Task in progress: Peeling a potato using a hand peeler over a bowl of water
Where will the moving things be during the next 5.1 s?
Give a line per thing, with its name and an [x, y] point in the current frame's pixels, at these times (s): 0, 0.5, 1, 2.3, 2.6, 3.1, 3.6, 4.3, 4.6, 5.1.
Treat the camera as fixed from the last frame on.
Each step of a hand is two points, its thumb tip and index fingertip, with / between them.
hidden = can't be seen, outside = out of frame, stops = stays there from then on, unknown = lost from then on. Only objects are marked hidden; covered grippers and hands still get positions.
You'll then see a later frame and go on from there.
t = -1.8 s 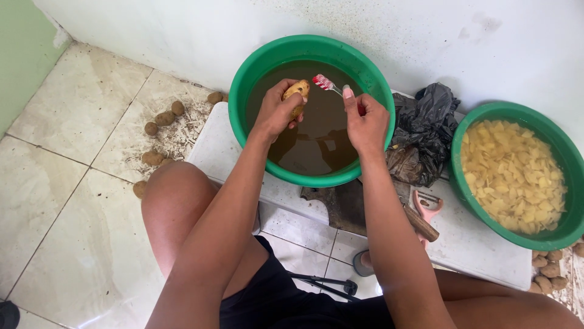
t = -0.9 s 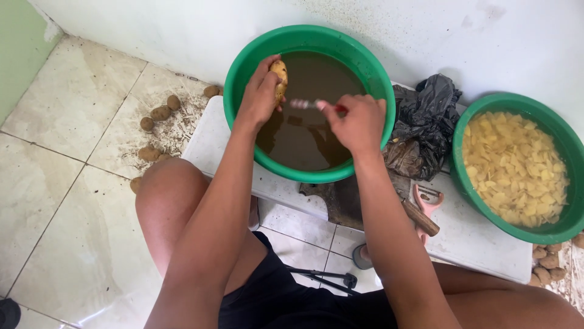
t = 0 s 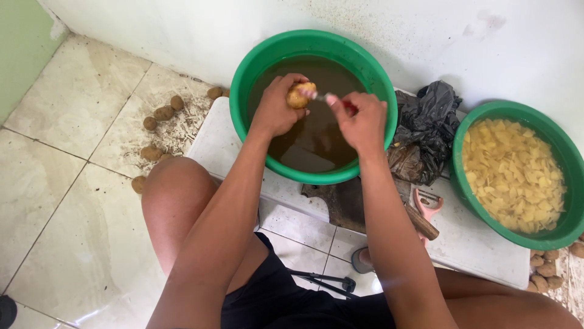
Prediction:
red and white toothbrush: [328, 99] [331, 94] [329, 97] [341, 90] [324, 113] [339, 92] [327, 103] [341, 91] [346, 90] [342, 95]
left hand: [310, 114]/[306, 81] [316, 111]/[303, 78] [317, 110]/[308, 82] [311, 107]/[310, 86] [299, 81]/[304, 81] [300, 75]/[303, 94] [298, 81]/[315, 90] [302, 92]/[315, 90] stops
right hand: [327, 101]/[339, 107] [328, 99]/[339, 107] [329, 100]/[338, 108] [339, 93]/[348, 104] [328, 112]/[344, 115] [338, 92]/[351, 105] [330, 100]/[342, 108] [340, 93]/[352, 107] [348, 90]/[357, 107] [345, 89]/[353, 105]

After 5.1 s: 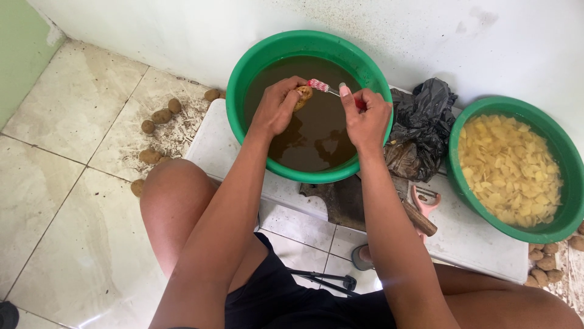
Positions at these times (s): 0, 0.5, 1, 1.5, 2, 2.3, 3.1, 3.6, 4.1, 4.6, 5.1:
red and white toothbrush: [339, 95] [340, 93] [338, 92] [336, 90] [329, 100] [341, 95] [337, 99] [335, 97] [327, 104] [326, 107] [339, 93]
left hand: [299, 90]/[311, 88] [299, 87]/[309, 85] [304, 84]/[311, 91] [292, 90]/[304, 84] [300, 109]/[307, 93] [303, 107]/[312, 96] [305, 96]/[309, 100] [296, 86]/[313, 89] [296, 96]/[314, 78] [291, 91]/[308, 78] [308, 109]/[297, 76]
right hand: [341, 89]/[349, 104] [342, 88]/[350, 104] [343, 88]/[349, 105] [337, 91]/[350, 107] [331, 95]/[345, 108] [342, 89]/[354, 106] [340, 91]/[349, 106] [335, 94]/[346, 107] [326, 100]/[338, 114] [322, 100]/[337, 113] [342, 89]/[347, 107]

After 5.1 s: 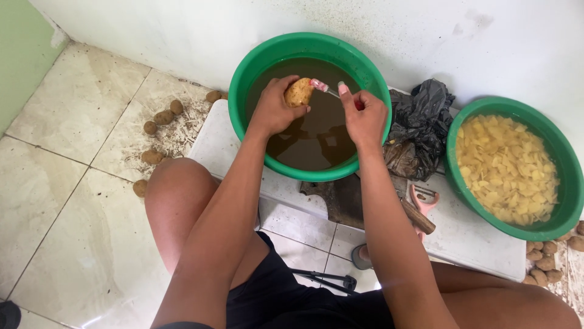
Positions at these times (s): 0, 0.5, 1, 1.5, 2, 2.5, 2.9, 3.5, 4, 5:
red and white toothbrush: [339, 95] [330, 99] [333, 100] [328, 102] [347, 94] [337, 101] [332, 102] [328, 101] [344, 89] [333, 95]
left hand: [308, 111]/[298, 79] [310, 114]/[304, 77] [313, 109]/[305, 78] [307, 109]/[313, 64] [298, 95]/[310, 74] [300, 98]/[313, 87] [299, 92]/[315, 88] [295, 92]/[308, 81] [308, 98]/[307, 77] [303, 113]/[308, 71]
right hand: [341, 92]/[346, 109] [330, 97]/[340, 112] [335, 94]/[345, 109] [334, 95]/[346, 108] [355, 89]/[358, 106] [343, 92]/[352, 110] [336, 94]/[348, 111] [333, 94]/[348, 109] [345, 84]/[355, 107] [332, 92]/[347, 114]

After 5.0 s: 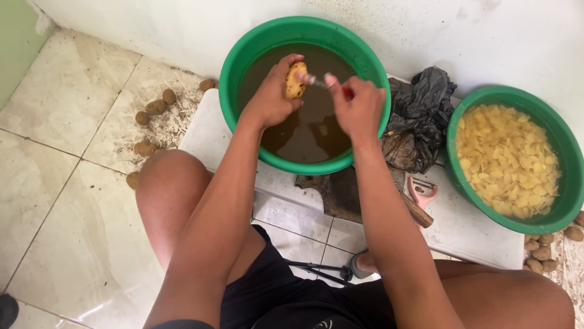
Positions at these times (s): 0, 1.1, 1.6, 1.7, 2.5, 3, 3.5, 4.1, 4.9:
yellow-brown potato: [296, 80] [292, 91] [294, 92] [292, 90] [292, 90] [290, 95] [279, 82] [278, 85] [287, 88]
red and white toothbrush: [327, 85] [311, 105] [313, 99] [324, 88] [315, 99] [321, 93] [319, 97] [327, 85] [319, 90]
left hand: [296, 104]/[300, 59] [292, 110]/[295, 75] [297, 109]/[300, 79] [297, 109]/[301, 78] [296, 109]/[297, 80] [296, 107]/[298, 78] [278, 97]/[284, 67] [283, 103]/[282, 72] [286, 106]/[292, 78]
right hand: [326, 82]/[342, 105] [316, 91]/[333, 105] [321, 87]/[336, 109] [321, 85]/[335, 108] [319, 89]/[336, 105] [322, 86]/[340, 102] [319, 90]/[343, 112] [329, 79]/[343, 101] [322, 83]/[341, 106]

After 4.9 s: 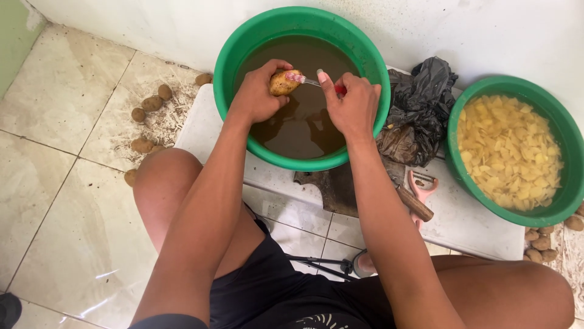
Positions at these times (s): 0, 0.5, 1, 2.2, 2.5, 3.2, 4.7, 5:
yellow-brown potato: [285, 82] [282, 78] [294, 71] [282, 78] [284, 81] [285, 84] [272, 68] [276, 71]
red and white toothbrush: [318, 84] [324, 79] [321, 84] [323, 80] [323, 82] [322, 79] [316, 102] [322, 83]
left hand: [283, 101]/[289, 71] [283, 97]/[284, 64] [297, 92]/[294, 57] [287, 99]/[285, 63] [289, 99]/[287, 63] [294, 104]/[293, 69] [279, 82]/[275, 51] [285, 87]/[274, 55]
right hand: [320, 77]/[340, 101] [330, 71]/[345, 97] [327, 75]/[344, 100] [326, 74]/[338, 95] [324, 78]/[336, 95] [319, 79]/[333, 91] [314, 92]/[336, 109] [325, 79]/[341, 96]

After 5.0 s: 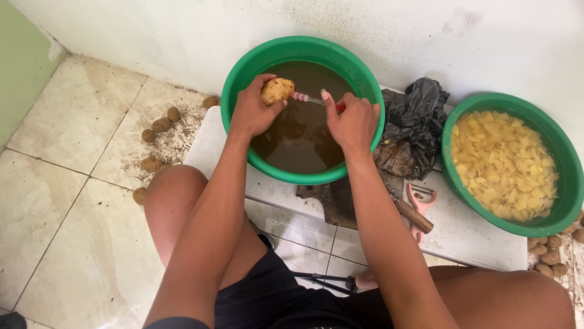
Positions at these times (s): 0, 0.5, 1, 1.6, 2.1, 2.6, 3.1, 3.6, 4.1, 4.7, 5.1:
yellow-brown potato: [277, 91] [287, 98] [288, 98] [288, 102] [288, 103] [289, 99] [285, 95] [281, 91] [281, 90] [283, 105] [285, 105]
red and white toothbrush: [320, 101] [318, 99] [320, 97] [309, 108] [308, 111] [316, 102] [323, 97] [327, 96] [323, 97] [310, 111] [322, 97]
left hand: [286, 105]/[276, 77] [296, 115]/[291, 87] [298, 116]/[293, 86] [299, 118]/[293, 89] [298, 120]/[296, 89] [294, 116]/[294, 88] [292, 107]/[285, 84] [287, 105]/[279, 78] [278, 86]/[282, 76] [278, 87]/[297, 84] [283, 86]/[303, 83]
right hand: [324, 97]/[339, 112] [317, 98]/[331, 110] [320, 99]/[334, 109] [316, 101]/[330, 110] [314, 103]/[327, 111] [318, 97]/[334, 114] [322, 94]/[338, 111] [329, 91]/[341, 112] [328, 93]/[341, 112] [316, 102]/[328, 111] [320, 97]/[332, 107]

